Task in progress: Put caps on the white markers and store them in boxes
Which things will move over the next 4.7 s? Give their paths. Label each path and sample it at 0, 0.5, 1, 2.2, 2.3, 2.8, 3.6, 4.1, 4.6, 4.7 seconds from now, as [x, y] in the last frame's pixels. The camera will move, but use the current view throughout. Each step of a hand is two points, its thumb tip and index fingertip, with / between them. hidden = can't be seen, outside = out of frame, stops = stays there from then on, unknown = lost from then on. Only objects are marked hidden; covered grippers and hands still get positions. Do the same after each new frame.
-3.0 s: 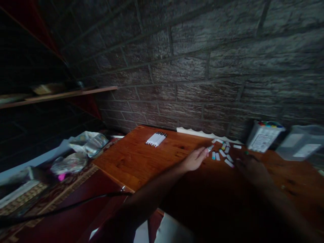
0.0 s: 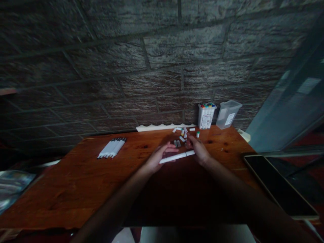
white marker with pink ends: [175, 157] [175, 154] [184, 167] [177, 157] [177, 156] [177, 157] [178, 160] [177, 163] [175, 159] [175, 158]
white cap with pink end: [190, 153] [192, 151] [199, 177] [203, 197] stops
white cap with pink end: hidden hidden hidden [161, 154] [163, 155] [162, 152] [168, 159] stops
left hand: [171, 142]/[175, 147] [170, 143]/[176, 147] [178, 151]/[179, 151] [164, 138]/[170, 142] [166, 139]/[173, 143] [163, 137]/[169, 139] [170, 140]/[175, 143] [167, 140]/[172, 142] [162, 138]/[173, 141] [162, 138]/[175, 142]
right hand: [187, 133]/[191, 144] [188, 133]/[191, 141] [193, 129]/[193, 141] [174, 157]/[174, 156] [174, 157]/[173, 156] [175, 157]/[173, 155] [176, 150]/[179, 155] [174, 172]/[171, 166] [177, 161]/[173, 158] [174, 162]/[172, 158]

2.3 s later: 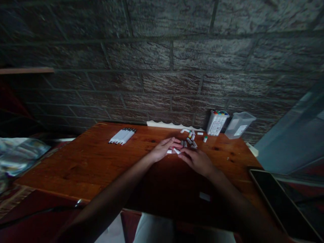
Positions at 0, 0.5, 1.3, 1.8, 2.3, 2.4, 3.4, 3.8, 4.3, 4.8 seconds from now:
white marker with pink ends: [183, 156] [182, 157] [182, 160] [181, 163] [179, 158] [180, 158] [178, 154] [175, 156] [174, 155] [175, 159]
white cap with pink end: [169, 152] [168, 150] [173, 157] [172, 157] [171, 156] [172, 156] [167, 151] [163, 156] [163, 154] [164, 158]
left hand: [175, 138]/[180, 143] [171, 135]/[177, 139] [178, 140]/[182, 143] [175, 139]/[179, 142] [171, 136]/[180, 141] [171, 136]/[182, 142] [166, 132]/[177, 136] [167, 134]/[177, 138] [163, 132]/[175, 136] [162, 131]/[177, 137]
right hand: [180, 156]/[178, 155] [181, 156]/[178, 154] [183, 150]/[184, 155] [178, 169]/[175, 164] [181, 160]/[177, 157] [178, 161]/[176, 157] [179, 155]/[176, 152] [177, 156]/[171, 153] [174, 159]/[171, 151] [175, 163]/[172, 159]

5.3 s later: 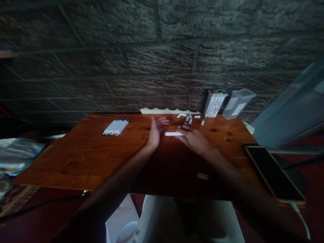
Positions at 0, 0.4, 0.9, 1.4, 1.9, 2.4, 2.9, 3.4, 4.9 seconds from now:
white marker with pink ends: [180, 134] [233, 137] [233, 152] [195, 123] [193, 124] [192, 133] [190, 138] [177, 147] [224, 91]
white cap with pink end: [203, 176] [204, 178] [197, 151] [170, 124] [177, 127] [176, 137] [178, 140] [164, 145] hidden
white cap with pink end: [168, 134] [241, 121] [244, 139] [209, 119] [207, 122] [207, 129] [201, 136] hidden hidden
left hand: [150, 117]/[165, 118] [201, 179]/[204, 165] [197, 153]/[203, 145] [168, 123]/[166, 123] [175, 128]/[172, 127] [179, 131]/[176, 138] [179, 134]/[182, 140] [170, 125]/[180, 133] [108, 125]/[110, 124]
right hand: [177, 136]/[175, 134] [226, 131]/[227, 133] [231, 142]/[232, 148] [191, 121]/[190, 124] [190, 123]/[190, 124] [185, 128]/[188, 137] [200, 119]/[193, 130] [176, 152]/[174, 149] [216, 90]/[222, 90]

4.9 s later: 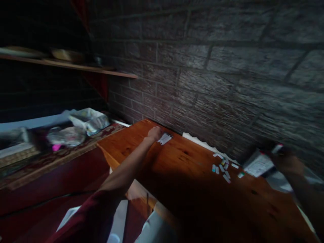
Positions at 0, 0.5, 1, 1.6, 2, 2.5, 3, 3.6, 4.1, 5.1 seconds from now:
white marker with yellow ends: hidden hidden [183, 136] [208, 155] [211, 175] [209, 177] [213, 172] [199, 159] [195, 149] [191, 153]
white cap with yellow end: hidden hidden hidden hidden [230, 165] [227, 170] [220, 163] [196, 148] [193, 139] [187, 143]
left hand: [161, 134]/[161, 133] [164, 142]/[163, 139] [182, 138]/[181, 140] [209, 158]/[213, 153] [214, 173]/[217, 174] [214, 178]/[216, 179] [214, 173]/[218, 170] [198, 142]/[194, 156] [193, 140]/[198, 141] [185, 135]/[187, 148]
right hand: [264, 148]/[270, 150] [244, 155]/[242, 153] [222, 158]/[223, 161] [229, 160]/[227, 159] [233, 166]/[226, 162] [230, 168]/[222, 167] [237, 167]/[228, 160] [229, 169]/[227, 167] [221, 156]/[216, 149] [211, 173]/[209, 168]

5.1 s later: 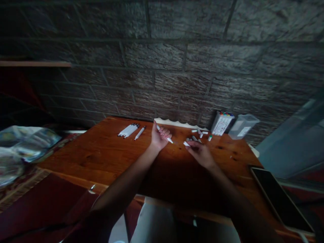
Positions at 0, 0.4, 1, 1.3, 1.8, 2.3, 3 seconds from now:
white marker with yellow ends: [165, 136] [171, 137] [184, 135] [185, 135] [195, 138] [195, 141] [214, 144]
white cap with yellow end: [158, 128] [163, 128] [171, 129] [172, 132] [210, 132] [208, 134] [222, 134]
white cap with yellow end: [186, 144] [181, 146] [196, 138] [198, 138] [183, 143] [185, 146] [206, 152]
left hand: [154, 120]/[159, 133] [159, 121]/[164, 133] [184, 135]/[180, 137] [181, 130]/[181, 138] [188, 138]/[190, 141] [193, 147]/[193, 143] [183, 135]/[184, 143]
right hand: [187, 148]/[185, 144] [181, 149]/[179, 146] [195, 138]/[194, 137] [198, 137]/[197, 141] [206, 134]/[203, 135] [202, 135]/[200, 135] [230, 128]/[218, 135]

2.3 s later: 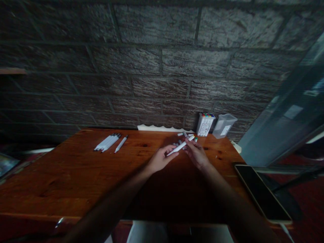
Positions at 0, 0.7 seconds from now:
white marker with yellow ends: [180, 146] [198, 147]
white cap with yellow end: [191, 138] [205, 136]
white cap with yellow end: [170, 154] [192, 157]
left hand: [178, 154]/[178, 149] [167, 142]/[169, 149]
right hand: [186, 140]/[184, 140] [211, 130]/[201, 138]

